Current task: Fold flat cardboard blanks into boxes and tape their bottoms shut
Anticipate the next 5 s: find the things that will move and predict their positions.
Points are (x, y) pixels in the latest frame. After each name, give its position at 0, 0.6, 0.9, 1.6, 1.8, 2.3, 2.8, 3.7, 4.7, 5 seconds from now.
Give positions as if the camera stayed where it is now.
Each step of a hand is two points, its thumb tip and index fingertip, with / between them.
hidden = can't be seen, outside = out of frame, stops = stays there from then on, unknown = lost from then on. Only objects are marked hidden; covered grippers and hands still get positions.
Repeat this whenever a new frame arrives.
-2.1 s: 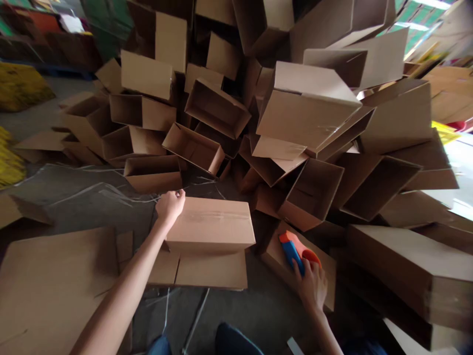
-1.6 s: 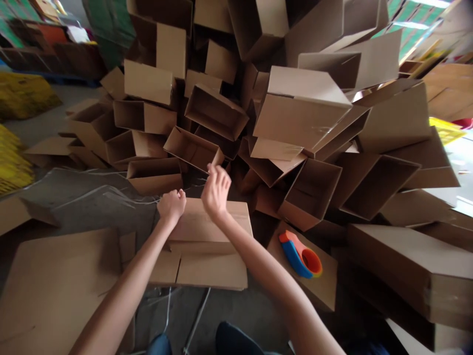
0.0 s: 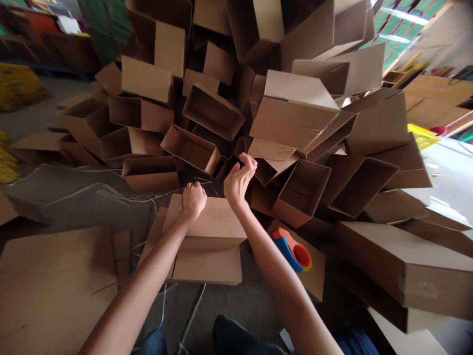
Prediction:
left hand: (200, 189)/(199, 190) (209, 189)/(212, 187) (209, 190)/(213, 188) (188, 186)/(191, 182) (187, 185)/(190, 182) (187, 187)/(192, 184) (188, 188)/(191, 185) (176, 196)/(174, 187) (179, 206)/(173, 191) (174, 202)/(168, 189)
right hand: (238, 170)/(239, 156) (231, 182)/(227, 171) (240, 180)/(236, 170) (239, 175)/(238, 165) (211, 184)/(205, 174) (230, 189)/(225, 180) (235, 190)/(230, 182) (187, 188)/(186, 182) (236, 212)/(232, 212) (241, 210)/(231, 215)

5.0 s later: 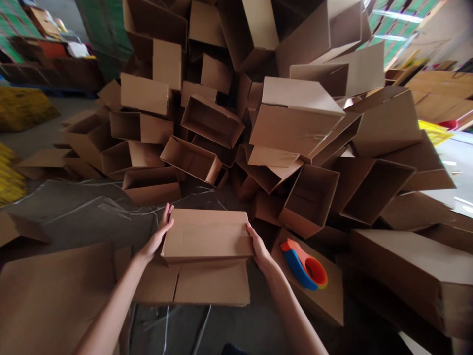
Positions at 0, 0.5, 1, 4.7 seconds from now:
taped brown cardboard box: (208, 236) (208, 235) (207, 235) (192, 202)
left hand: (174, 217)/(168, 202) (168, 215)/(166, 203) (167, 220)/(168, 205) (133, 241)/(142, 242)

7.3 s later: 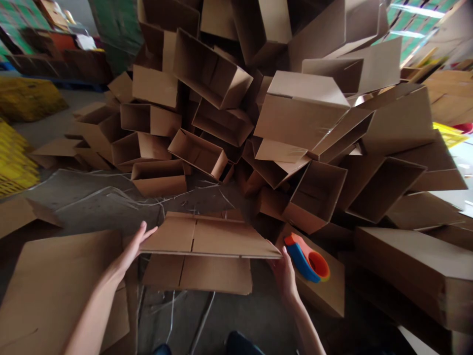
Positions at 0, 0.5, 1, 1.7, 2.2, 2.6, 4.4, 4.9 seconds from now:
brown cardboard box blank: (210, 240) (216, 238) (214, 240) (216, 244) (217, 249) (221, 254) (205, 247) (204, 249)
right hand: (282, 247)/(266, 242) (280, 248)/(269, 239) (273, 249)/(266, 241) (282, 247)/(274, 242) unknown

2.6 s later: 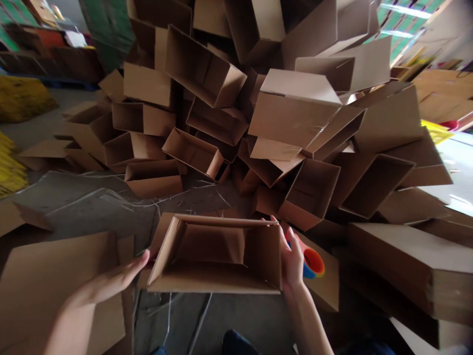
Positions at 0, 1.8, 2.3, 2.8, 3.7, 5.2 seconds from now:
brown cardboard box blank: (217, 254) (201, 249) stops
left hand: (148, 256)/(156, 259) (177, 239)/(163, 218) unknown
right hand: (288, 227)/(273, 216) (226, 236)/(239, 217) (226, 239)/(238, 218) unknown

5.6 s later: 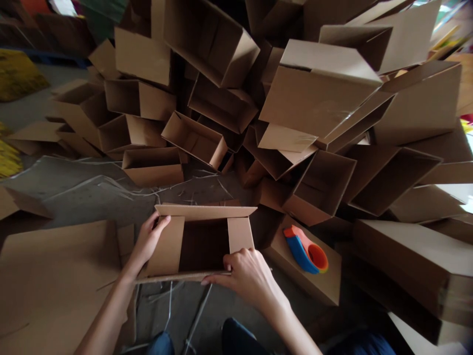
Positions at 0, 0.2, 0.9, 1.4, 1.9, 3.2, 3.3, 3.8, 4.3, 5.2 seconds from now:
brown cardboard box blank: (201, 246) (201, 245) (201, 243) (201, 242) (201, 242) (210, 228) stops
left hand: (171, 217)/(166, 223) (172, 217)/(165, 223) (174, 215)/(169, 218) (174, 215)/(168, 220) (170, 229)/(166, 212) (184, 221)/(179, 204) (183, 223)/(178, 205) (182, 222)/(178, 203) (184, 223)/(180, 204) (180, 225)/(178, 203)
right hand: (201, 279)/(229, 277) (202, 275)/(228, 274) (202, 269)/(229, 270) (200, 256)/(222, 260) (197, 255)/(204, 238) (213, 257)/(214, 216) (212, 258)/(214, 217) (216, 259)/(218, 200) (218, 253)/(213, 200) (215, 253)/(214, 214)

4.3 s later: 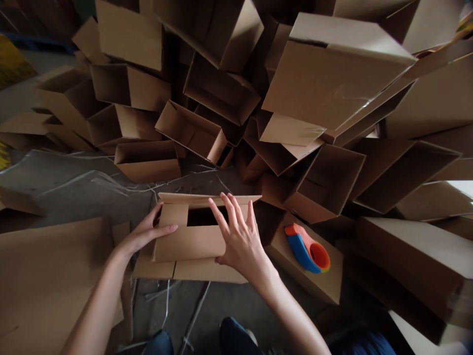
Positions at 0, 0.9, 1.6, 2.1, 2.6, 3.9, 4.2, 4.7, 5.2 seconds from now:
left hand: (178, 224)/(175, 203) (174, 227)/(172, 201) (174, 222)/(169, 205) (175, 220)/(169, 199) (175, 217)/(158, 192) (179, 223)/(174, 199) stops
right hand: (215, 255)/(210, 199) (212, 256)/(211, 215) (219, 230)/(210, 224) (246, 220)/(243, 206) (247, 222)/(244, 219) (244, 219)/(246, 205) stops

